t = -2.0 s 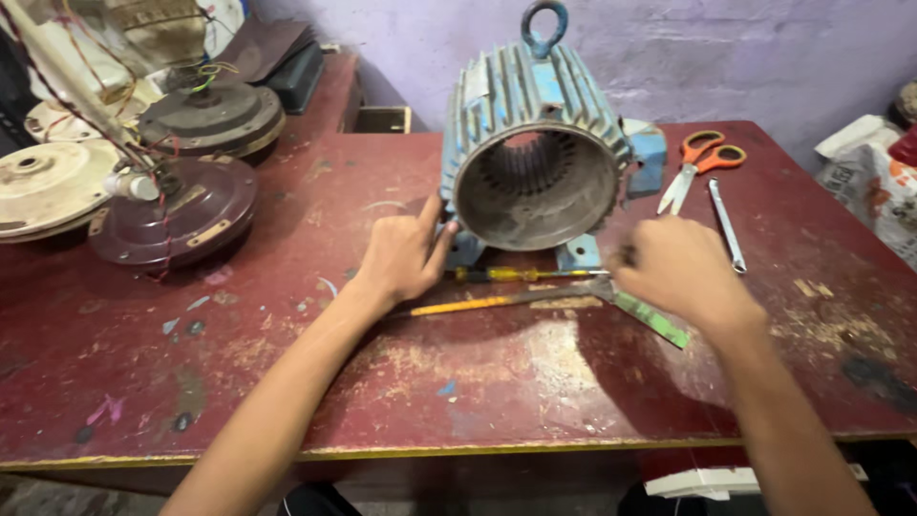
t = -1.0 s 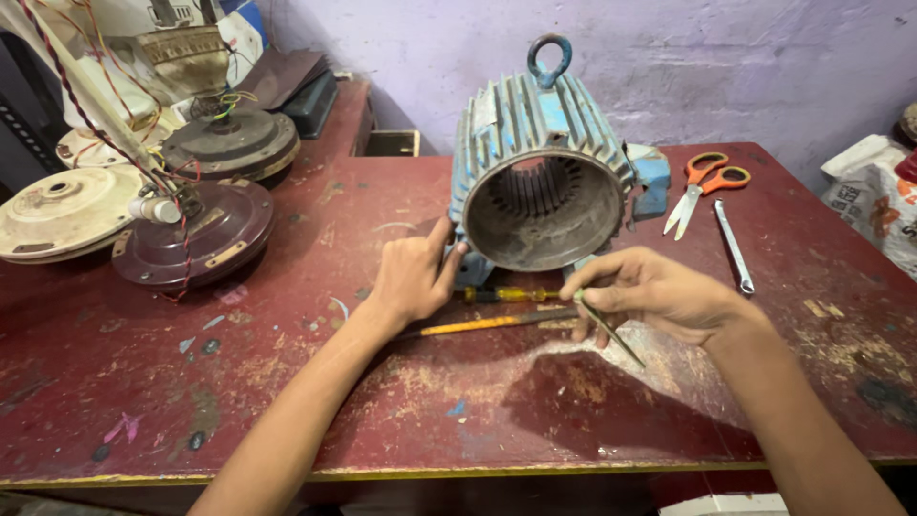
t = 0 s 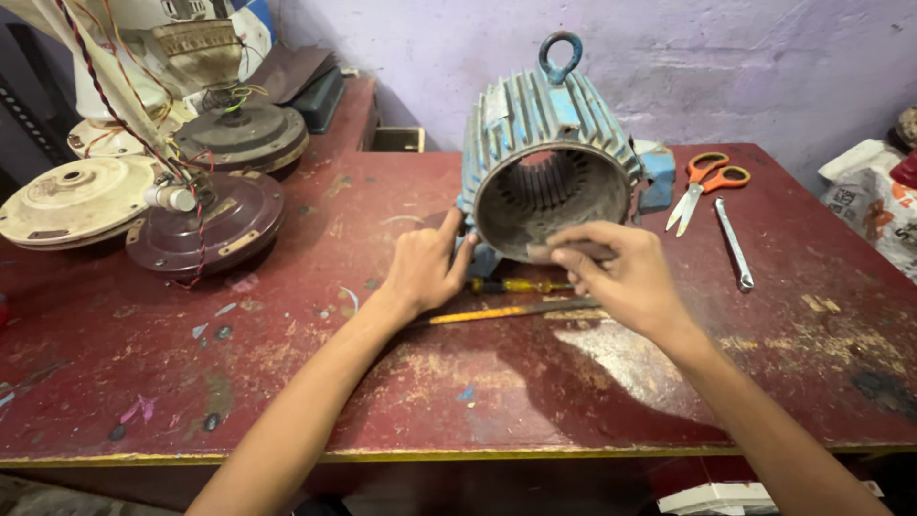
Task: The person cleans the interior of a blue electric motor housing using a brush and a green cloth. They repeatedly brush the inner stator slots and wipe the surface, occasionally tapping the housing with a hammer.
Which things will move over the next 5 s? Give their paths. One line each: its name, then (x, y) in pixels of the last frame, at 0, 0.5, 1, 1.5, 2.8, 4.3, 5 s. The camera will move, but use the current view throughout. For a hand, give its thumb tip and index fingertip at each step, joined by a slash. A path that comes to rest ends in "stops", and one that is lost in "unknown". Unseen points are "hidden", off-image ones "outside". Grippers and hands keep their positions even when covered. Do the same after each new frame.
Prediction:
right hand: (558, 255)/(550, 240) (530, 214)/(540, 194) (531, 210)/(538, 217) (522, 191)/(515, 197) (533, 179)/(538, 172) (538, 238)/(535, 210) (534, 244)/(541, 231)

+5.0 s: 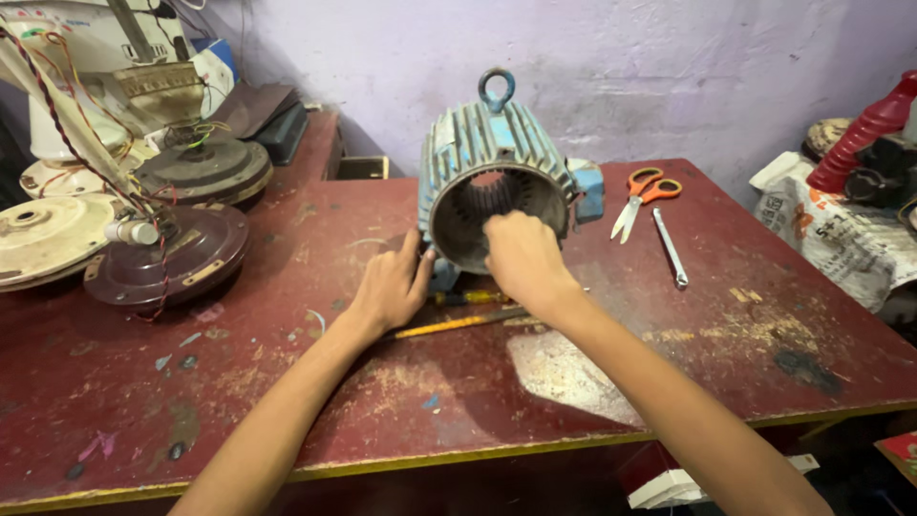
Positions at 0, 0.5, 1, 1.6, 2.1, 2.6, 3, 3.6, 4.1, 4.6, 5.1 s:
right hand: (493, 251)/(499, 238) (498, 248)/(495, 234) (486, 234)/(494, 212) (478, 210)/(465, 208) (472, 210)/(458, 207) (475, 208)/(462, 203) (476, 208)/(461, 202) (479, 204)/(467, 209) (477, 205)/(467, 206) (485, 203)/(483, 204) (498, 190)/(515, 199)

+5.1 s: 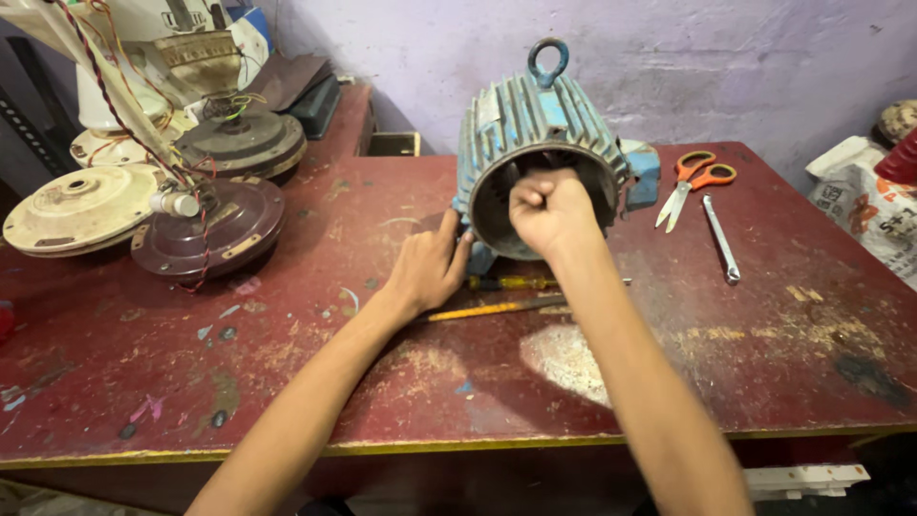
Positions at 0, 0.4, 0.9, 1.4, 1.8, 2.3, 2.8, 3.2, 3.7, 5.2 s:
right hand: (539, 174)/(557, 184) (542, 158)/(550, 161) (562, 177)/(574, 188) (552, 216)/(535, 187) (527, 204)/(527, 186) (523, 206)/(529, 213) (521, 190)/(516, 174) (518, 192)/(513, 190) (519, 193)/(513, 206) (549, 227)/(546, 231)

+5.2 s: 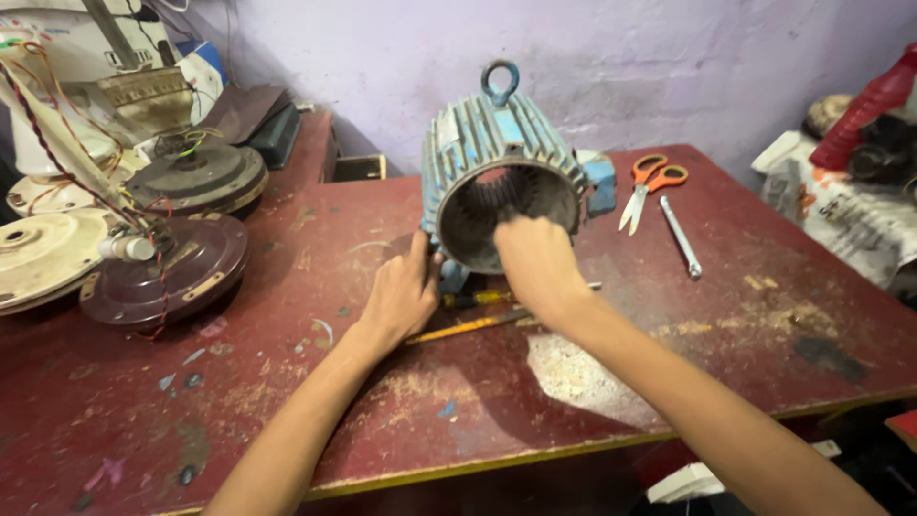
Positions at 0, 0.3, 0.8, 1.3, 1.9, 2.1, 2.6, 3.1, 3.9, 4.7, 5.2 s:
green cloth strip: hidden hidden hidden hidden (517, 246) (511, 244) (493, 237) (491, 203) (460, 205) (504, 127) (499, 119)
left hand: (438, 258)/(426, 238) (437, 261)/(426, 244) (438, 258)/(426, 235) (436, 257)/(425, 238) (437, 258)/(425, 243) (438, 258)/(428, 243) (436, 256)/(425, 238) (418, 271)/(425, 245) (423, 275)/(423, 253) stops
right hand: (519, 242)/(516, 246) (513, 237)/(512, 245) (524, 265)/(496, 238) (507, 299)/(473, 261) (541, 295)/(520, 247) (507, 286)/(490, 260) (546, 275)/(507, 238) (554, 251)/(507, 217) (547, 171)/(491, 147) (559, 135)/(509, 114) (558, 137)/(516, 118)

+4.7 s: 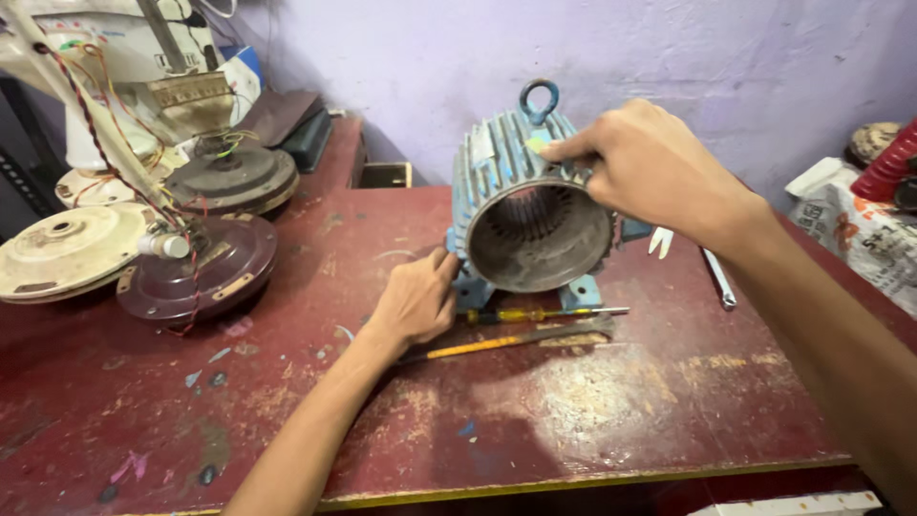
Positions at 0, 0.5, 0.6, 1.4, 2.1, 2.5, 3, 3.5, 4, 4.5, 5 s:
green cloth strip: (537, 145) (536, 137) (538, 133) (620, 205) (633, 195) (629, 261) (602, 275) (581, 310) (576, 302) (571, 295) (553, 325)
right hand: (594, 154)/(543, 131) (593, 156)/(550, 135) (588, 163)/(544, 142) (677, 234)/(625, 205) (667, 252)/(639, 197) (659, 301)/(628, 257) (634, 306)/(611, 272) (598, 319)/(574, 291) (598, 319)/(579, 294) (610, 354)/(579, 315) (576, 358)/(537, 319)

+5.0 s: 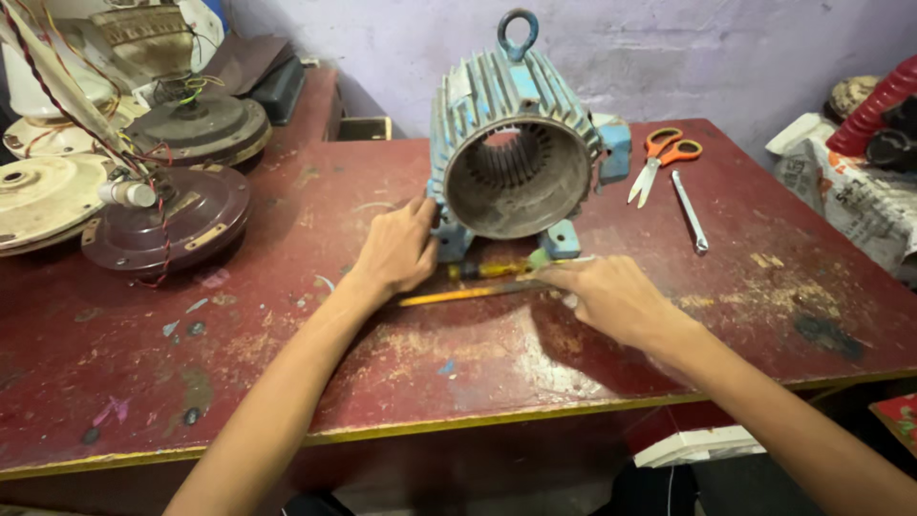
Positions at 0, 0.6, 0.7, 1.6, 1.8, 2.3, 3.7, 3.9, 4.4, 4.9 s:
green cloth strip: (540, 259) (531, 253) (579, 238) (638, 251) stops
long orange-handled brush: (473, 292) (473, 292) (473, 292) (493, 290) (534, 310) (758, 177) (780, 83) (764, 116) (771, 206) (783, 187)
left hand: (431, 236)/(428, 213) (425, 220)/(418, 208) (426, 219)/(418, 207) (419, 217)/(408, 214) (409, 204)/(407, 200) (423, 223)/(422, 202) (429, 229)/(423, 217) stops
right hand: (561, 297)/(525, 259) (574, 282)/(535, 254) (604, 282)/(573, 252) (516, 312)/(510, 290) (557, 320)/(554, 293) (654, 109)/(660, 97) (695, 82)/(719, 94) (700, 103)/(726, 112) (682, 174)/(708, 175) (678, 184)/(692, 182)

